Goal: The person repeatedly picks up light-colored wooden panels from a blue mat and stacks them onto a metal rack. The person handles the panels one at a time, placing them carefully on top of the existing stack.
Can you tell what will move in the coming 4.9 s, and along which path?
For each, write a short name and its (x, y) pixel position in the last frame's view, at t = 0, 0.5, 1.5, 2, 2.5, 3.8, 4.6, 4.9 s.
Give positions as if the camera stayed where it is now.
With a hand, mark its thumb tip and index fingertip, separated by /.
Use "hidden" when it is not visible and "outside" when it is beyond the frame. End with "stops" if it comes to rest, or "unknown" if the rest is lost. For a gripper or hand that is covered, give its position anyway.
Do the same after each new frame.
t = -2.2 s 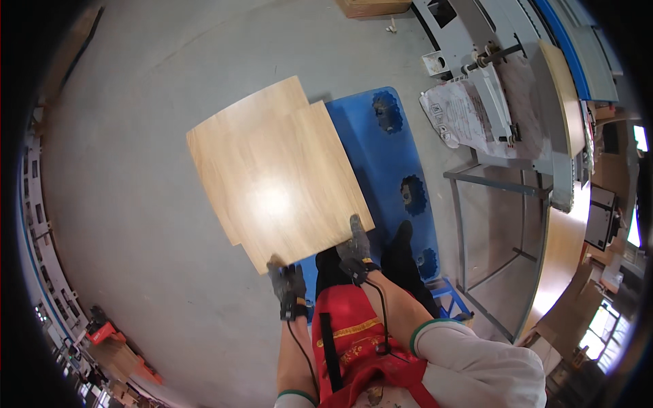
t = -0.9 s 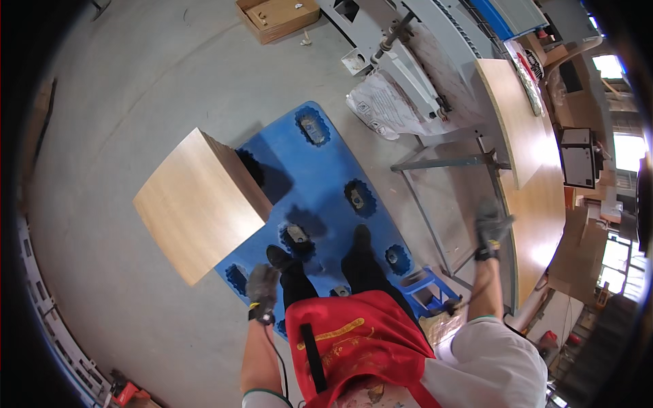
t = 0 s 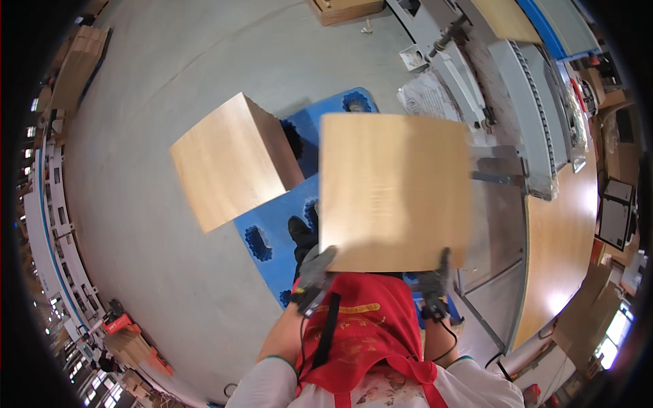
light wooden panel: (393, 190) (235, 179) (206, 161) (227, 164) (227, 164) hidden hidden hidden
light wooden panel: (505, 18) (505, 18) (505, 18) (505, 18) (526, 173) (218, 166) stops
light wooden panel: hidden hidden hidden hidden hidden (552, 128) (552, 128) (554, 142)
left hand: (332, 248)/(335, 243) (244, 238)/(247, 240) (211, 223)/(211, 224) (235, 222)/(223, 219) (484, 214)/(480, 207) (213, 222)/(224, 231) (277, 248)/(282, 245) (437, 207)/(441, 201)
right hand: (447, 248)/(434, 238) (294, 210)/(298, 209) (282, 191)/(288, 180) (532, 233)/(518, 215) (503, 251)/(501, 233) (274, 193)/(274, 196) (526, 243)/(521, 228) (546, 207)/(536, 199)

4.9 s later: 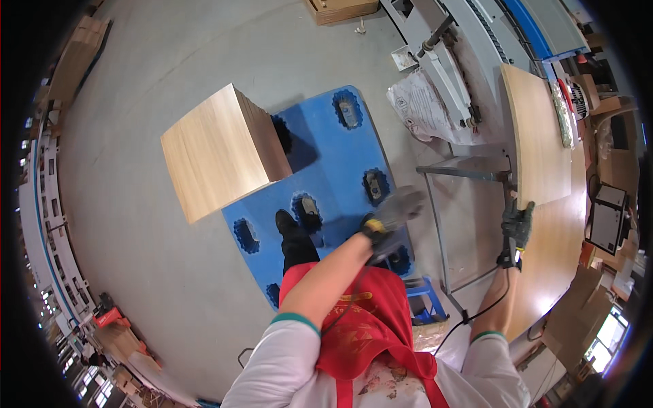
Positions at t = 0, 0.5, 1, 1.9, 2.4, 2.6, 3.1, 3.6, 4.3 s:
light wooden panel: (539, 141) (479, 166) (250, 183) (215, 155) (219, 152) (224, 152) (210, 152) stops
light wooden panel: hidden hidden hidden outside outside outside outside (534, 145) (266, 182)
left hand: (418, 199)/(423, 194) (422, 209)/(421, 204) (237, 246)/(238, 244) (197, 205)/(194, 202) (198, 210)/(196, 206) (195, 210)/(173, 204) (338, 218)/(327, 190) (501, 196)/(490, 195) (242, 248)/(249, 243)
right hand: (530, 205)/(520, 197) (507, 247)/(499, 231) (308, 208)/(304, 206) (265, 156)/(276, 154) (261, 162)/(270, 157) (284, 175)/(286, 163) (529, 188)/(509, 168) (482, 202)/(476, 194) (331, 219)/(328, 213)

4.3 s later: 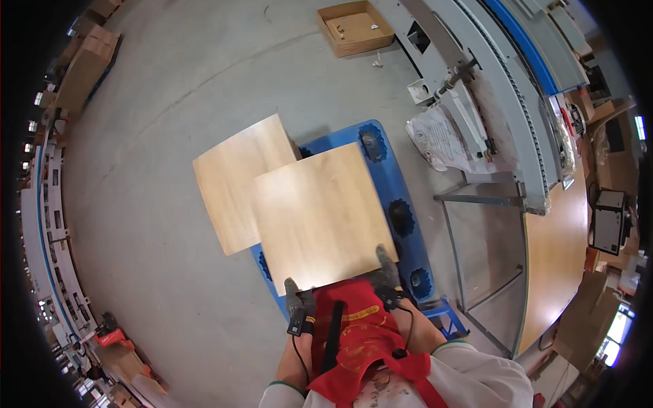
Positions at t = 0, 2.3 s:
light wooden panel: (322, 217) (251, 190)
left hand: (286, 281)/(291, 275) (243, 294)/(241, 287)

